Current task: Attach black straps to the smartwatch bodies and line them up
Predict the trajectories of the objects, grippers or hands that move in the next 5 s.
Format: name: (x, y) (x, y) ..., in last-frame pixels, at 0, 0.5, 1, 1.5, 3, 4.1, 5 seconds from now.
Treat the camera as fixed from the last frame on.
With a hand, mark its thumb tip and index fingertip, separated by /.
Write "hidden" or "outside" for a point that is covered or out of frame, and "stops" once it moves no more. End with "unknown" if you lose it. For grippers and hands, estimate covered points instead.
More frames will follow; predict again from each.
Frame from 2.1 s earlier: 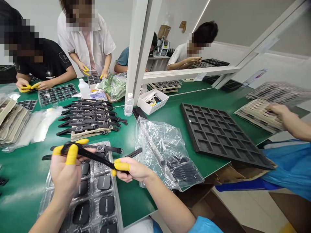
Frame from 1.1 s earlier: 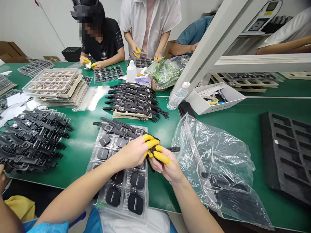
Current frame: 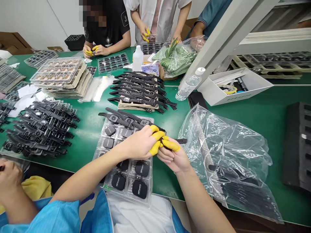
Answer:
black smartwatch with strap: (161, 137) (162, 139) (142, 138) (144, 133) stops
black smartwatch body: (126, 133) (126, 133) (126, 133) (126, 133) (152, 141) (151, 142) (134, 129)
left hand: (156, 145)/(164, 139) (160, 145)/(168, 132) (127, 129)/(131, 131) (124, 137)/(123, 136) (145, 143)/(159, 137) (148, 147)/(155, 139) (145, 132)/(142, 128)
right hand: (162, 140)/(161, 146) (165, 141)/(162, 143) (159, 143)/(157, 142) (168, 141)/(165, 136) (156, 145)/(152, 149) (156, 143)/(153, 149) (155, 147)/(149, 154)

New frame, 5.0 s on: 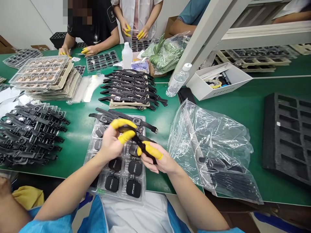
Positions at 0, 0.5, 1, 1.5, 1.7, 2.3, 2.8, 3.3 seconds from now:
black smartwatch body: (124, 129) (144, 140) (145, 141) (146, 141) (146, 141) (134, 136) (118, 133) (121, 126)
black watch straps: (145, 148) (147, 155) (146, 158) (151, 151) (152, 151) (151, 143) (131, 136) (130, 135)
left hand: (134, 132)/(131, 128) (141, 143)/(152, 135) (137, 142)/(150, 133) (142, 145)/(153, 133) (143, 147)/(151, 135) (123, 137)/(136, 126) (106, 124)/(109, 125) (139, 203)/(145, 188)
right hand: (145, 146)/(141, 153) (147, 146)/(147, 150) (147, 146)/(145, 150) (148, 142)/(146, 146) (147, 142)/(146, 146) (150, 149)/(149, 149) (133, 139)/(134, 138) (252, 180)/(263, 181)

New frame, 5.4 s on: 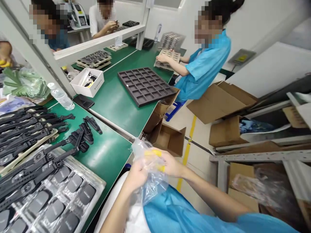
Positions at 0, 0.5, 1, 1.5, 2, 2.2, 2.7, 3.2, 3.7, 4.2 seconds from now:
black smartwatch body: outside outside outside outside outside outside (50, 175) (50, 174) (55, 175) (40, 182)
clear plastic bag: (150, 170) (158, 154) (163, 144) hidden hidden hidden hidden hidden hidden hidden
black watch straps: hidden hidden hidden hidden (99, 122) (78, 140) (65, 171) (64, 168) (68, 171) (69, 176)
left hand: (152, 164)/(154, 161) (143, 188)/(142, 172) unknown

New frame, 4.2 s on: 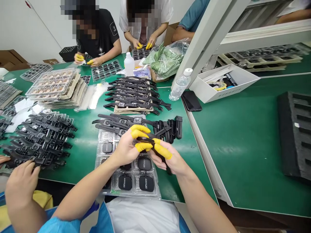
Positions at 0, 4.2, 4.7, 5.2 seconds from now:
black smartwatch body: (144, 139) (105, 135) stops
black smartwatch body: hidden (144, 144) (143, 133) (148, 136)
black watch straps: (162, 157) (115, 137) stops
black watch straps: hidden hidden (163, 141) (157, 144)
left hand: (150, 144)/(148, 140) (142, 154)/(142, 157) (143, 139)/(145, 135) (145, 139)/(154, 132)

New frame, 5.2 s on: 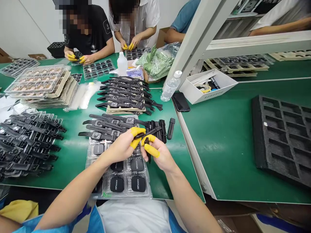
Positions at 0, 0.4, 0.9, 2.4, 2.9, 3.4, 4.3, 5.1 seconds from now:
black smartwatch body: (139, 136) (142, 139) (144, 140) (143, 142) (144, 141) (144, 141) (144, 140) (128, 143)
black watch straps: (149, 144) (150, 146) (151, 148) (152, 136) (153, 135) (153, 135) (154, 132) (142, 145)
left hand: (137, 139)/(146, 132) (137, 142)/(148, 135) (140, 145)/(149, 135) (135, 142)/(149, 134) (135, 143)/(148, 134) (135, 144)/(149, 134) (143, 148)/(150, 138) (116, 141)/(119, 141)

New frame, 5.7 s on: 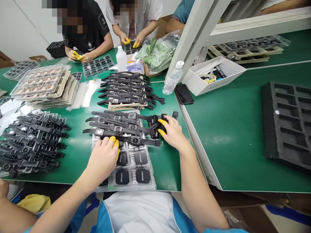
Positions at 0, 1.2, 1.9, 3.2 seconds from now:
black smartwatch body: (118, 144) (141, 134) (143, 138) (105, 120)
black watch straps: (162, 124) (151, 149) (152, 147) (130, 136)
left hand: (114, 149)/(115, 148) (139, 138)/(145, 130) (137, 140)/(149, 132) (109, 117)/(104, 117)
right hand: (161, 128)/(159, 120) (149, 143)/(145, 146) (148, 140)/(145, 144) (147, 145)/(145, 147)

